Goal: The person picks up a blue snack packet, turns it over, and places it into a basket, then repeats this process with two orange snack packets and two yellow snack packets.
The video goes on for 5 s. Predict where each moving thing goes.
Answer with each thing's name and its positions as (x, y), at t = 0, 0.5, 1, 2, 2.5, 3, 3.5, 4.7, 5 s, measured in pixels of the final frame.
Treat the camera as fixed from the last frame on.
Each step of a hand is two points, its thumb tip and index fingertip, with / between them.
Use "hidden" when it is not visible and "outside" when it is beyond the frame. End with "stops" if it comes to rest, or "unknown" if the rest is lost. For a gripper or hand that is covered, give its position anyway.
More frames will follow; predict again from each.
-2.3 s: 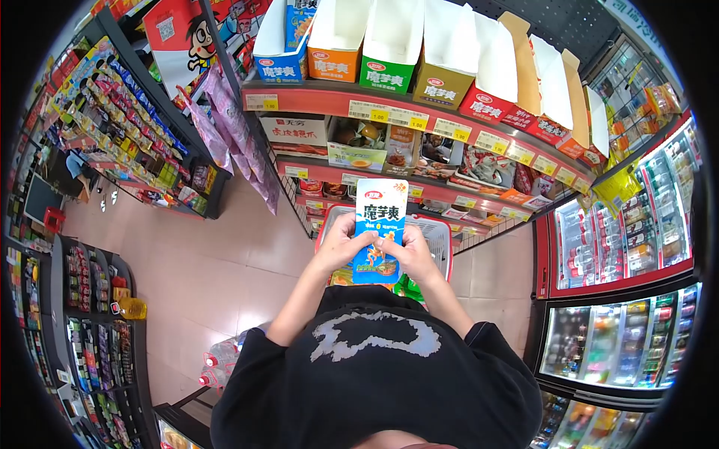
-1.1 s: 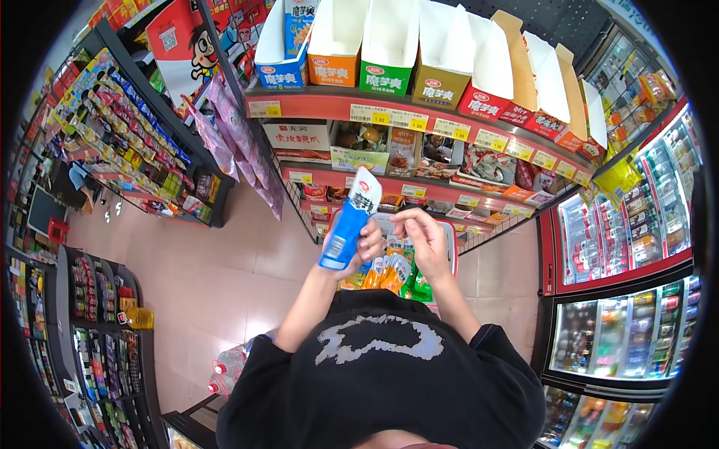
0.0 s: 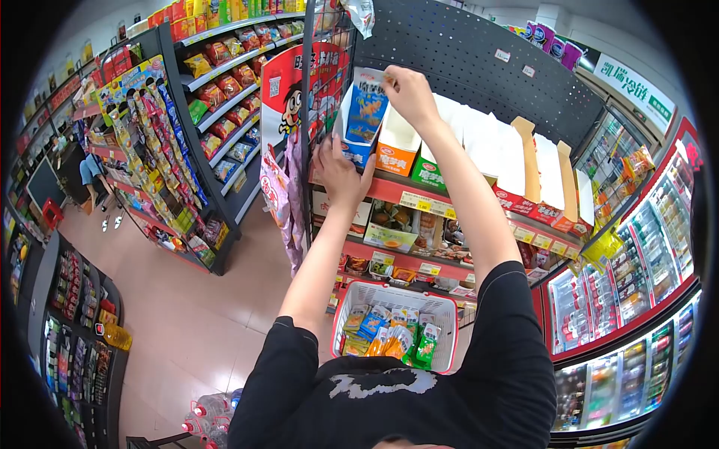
blue snack packet: (373, 322) (373, 322) (373, 322) (376, 317) (379, 312) (383, 327) (422, 302) (462, 317) (463, 320)
left hand: (371, 156)/(339, 137) (370, 160)/(340, 138) (353, 330)/(342, 314) (360, 364)/(352, 350) (359, 361)/(349, 350) (383, 331)/(382, 331) (407, 304)/(403, 298) (397, 288)/(435, 296) (396, 290)/(435, 298)
right hand: (386, 82)/(387, 78) (387, 104)/(407, 79) (407, 315)/(407, 312) (373, 329)/(371, 330) (385, 325)/(378, 325) (405, 341)/(393, 343) (421, 301)/(416, 297) (466, 296)/(454, 310) (468, 299)/(455, 314)

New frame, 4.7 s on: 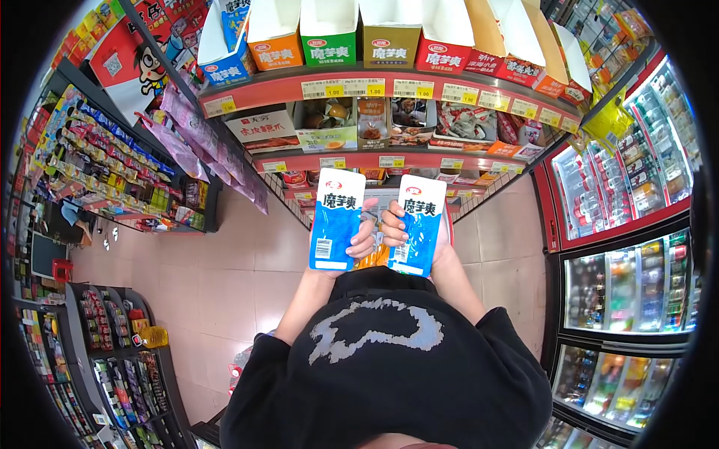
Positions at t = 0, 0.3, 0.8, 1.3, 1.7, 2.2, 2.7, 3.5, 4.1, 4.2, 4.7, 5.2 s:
blue snack packet: (417, 226) (418, 229) (415, 231) (380, 223) (372, 223) (366, 223) (353, 203) (228, 19) stops
left hand: (324, 201)/(378, 201) (322, 205)/(379, 204) (319, 209)/(370, 205) (353, 224)/(346, 202) (371, 234)/(357, 207) (361, 230)/(349, 203) (327, 205)/(325, 173) (239, 49)/(188, 47) (227, 55)/(194, 47) (226, 55)/(196, 46) (227, 56)/(216, 56) (228, 56)/(220, 57)
right hand: (422, 193)/(407, 216) (425, 197)/(409, 221) (417, 206)/(407, 219) (394, 211)/(398, 213) (384, 213)/(388, 214) (388, 211)/(383, 203) (361, 192)/(358, 180) (229, 1)/outside (247, 21)/(252, 11) (255, 40)/(262, 35) (279, 48)/(270, 43) (285, 57)/(275, 36)

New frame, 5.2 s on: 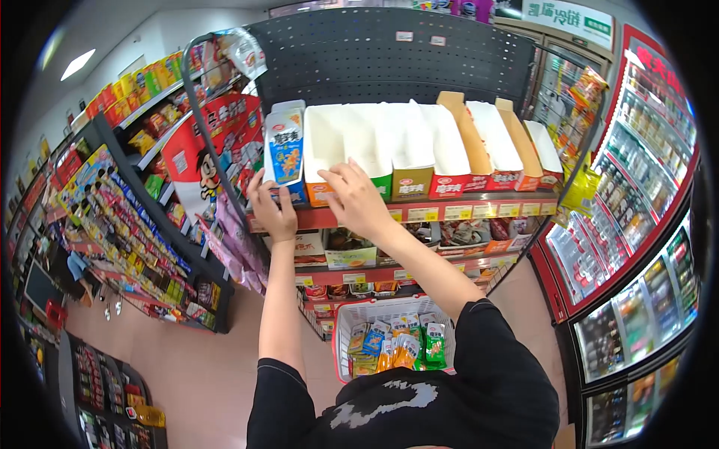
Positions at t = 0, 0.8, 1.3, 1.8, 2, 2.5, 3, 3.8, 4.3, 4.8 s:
blue snack packet: hidden hidden hidden hidden hidden hidden hidden hidden (367, 319) (370, 303)
blue snack packet: (375, 338) (375, 338) (375, 338) (375, 338) (375, 338) (375, 338) (373, 334) (367, 351) (385, 323) (397, 307)
left hand: (284, 186)/(275, 184) (278, 188)/(270, 183) (304, 186)/(265, 178) (305, 186)/(265, 177) (304, 187)/(257, 175) (361, 338)/(352, 324) (371, 381)/(364, 372) (357, 340)/(373, 346) (386, 321)/(381, 314) (369, 303)/(372, 295)
right hand: (332, 194)/(325, 176) (349, 186)/(351, 182) (378, 172)/(395, 144) (400, 173)/(411, 154) (409, 184)/(427, 154) (410, 327)/(406, 313) (377, 363)/(371, 354) (379, 375)/(375, 358) (401, 324)/(407, 308) (402, 311)/(400, 302)

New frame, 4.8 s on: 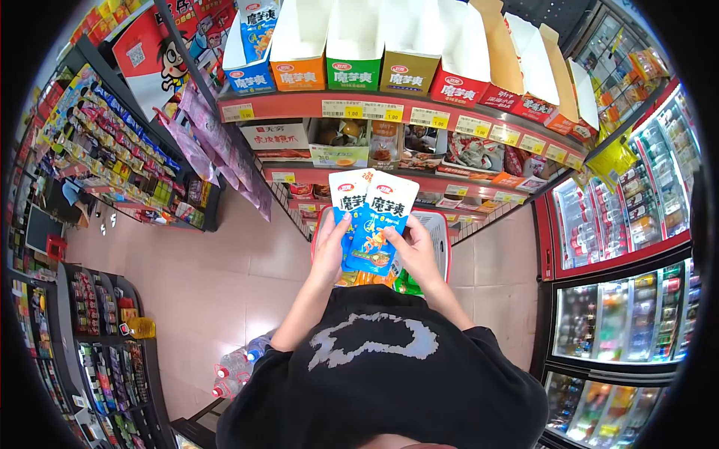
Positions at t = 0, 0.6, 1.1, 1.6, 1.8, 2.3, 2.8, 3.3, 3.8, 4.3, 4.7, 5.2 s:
blue snack packet: (348, 213) (347, 231) (343, 238) (340, 244) (339, 246) (339, 249) (338, 253) (336, 259) (336, 264) (339, 256) (348, 248) hidden
blue snack packet: (381, 223) (428, 245) (423, 253) (422, 258) (420, 260) (417, 263) (416, 266) (414, 270) (414, 275) (411, 273) (373, 252) (324, 193)
left hand: (347, 214)/(353, 204) (346, 216)/(381, 227) (346, 219)/(362, 247) (344, 222)/(358, 256) (343, 224)/(357, 258) (340, 228)/(355, 261) (340, 232)/(356, 263) (339, 238)/(354, 267) (338, 243)/(355, 273) (335, 239)/(351, 249) (363, 258)/(360, 241) (319, 216)/(305, 183)
right hand: (385, 231)/(385, 219) (439, 227)/(405, 230) (451, 240)/(393, 240) (441, 243)/(391, 247) (445, 245)/(390, 248) (434, 244)/(387, 251) (433, 249)/(387, 254) (432, 254)/(385, 260) (430, 259)/(384, 266) (418, 256)/(389, 255) (381, 241)/(390, 239) (334, 187)/(332, 165)

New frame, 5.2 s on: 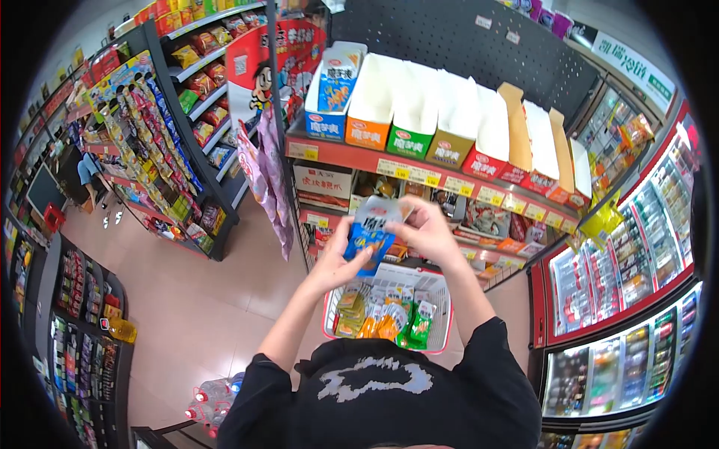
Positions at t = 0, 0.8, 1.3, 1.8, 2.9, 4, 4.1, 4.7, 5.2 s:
blue snack packet: (372, 235) (334, 90) (335, 85) stops
orange snack packet: hidden hidden hidden (391, 312) (384, 323) (405, 285) (404, 274) (415, 270) (422, 269)
left hand: (369, 251)/(361, 222) (339, 148)/(330, 114) (342, 188)/(332, 158) (350, 336)/(339, 316) (356, 342)/(343, 324) (406, 293)/(408, 287) (407, 284)/(408, 279) (388, 266)/(402, 263) (388, 260)/(402, 258)
right hand: (387, 228)/(387, 211) (343, 77)/(352, 59) (386, 103)/(389, 83) (395, 312)/(394, 303) (393, 324)/(395, 318) (417, 270)/(416, 263) (410, 276)/(410, 266) (422, 273)/(418, 264) (428, 273)/(425, 263)

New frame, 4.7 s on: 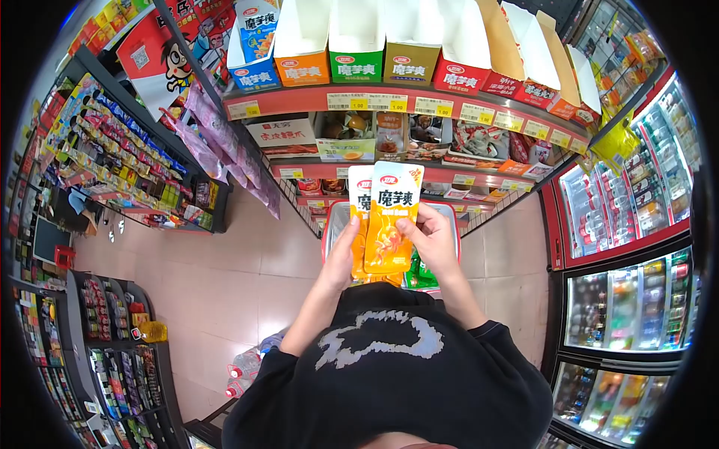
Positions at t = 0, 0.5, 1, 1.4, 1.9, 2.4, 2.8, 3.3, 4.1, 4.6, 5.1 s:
orange snack packet: (359, 222) (366, 214) (370, 218) (346, 213) (369, 213) (393, 219) hidden hidden hidden hidden hidden
orange snack packet: (392, 218) (401, 214) (430, 220) (444, 226) (412, 221) (386, 222) (369, 178) outside (304, 20) (304, 20) hidden
left hand: (357, 219)/(376, 210) (356, 212)/(375, 204) (348, 204)/(367, 200) (348, 210)/(379, 224) (359, 211)/(368, 208) (394, 244)/(377, 207) (368, 205)/(349, 177) (322, 83)/(298, 49) (324, 98)/(296, 48) (347, 202)/(342, 180) (361, 296)/(356, 286)
right hand: (399, 222)/(394, 210) (408, 219)/(404, 207) (442, 205)/(427, 207) (453, 210)/(431, 235) (428, 216)/(428, 211) (402, 219)/(415, 212) (381, 179)/(391, 149) outside outside (406, 141)/(403, 125) (404, 265)/(410, 248)

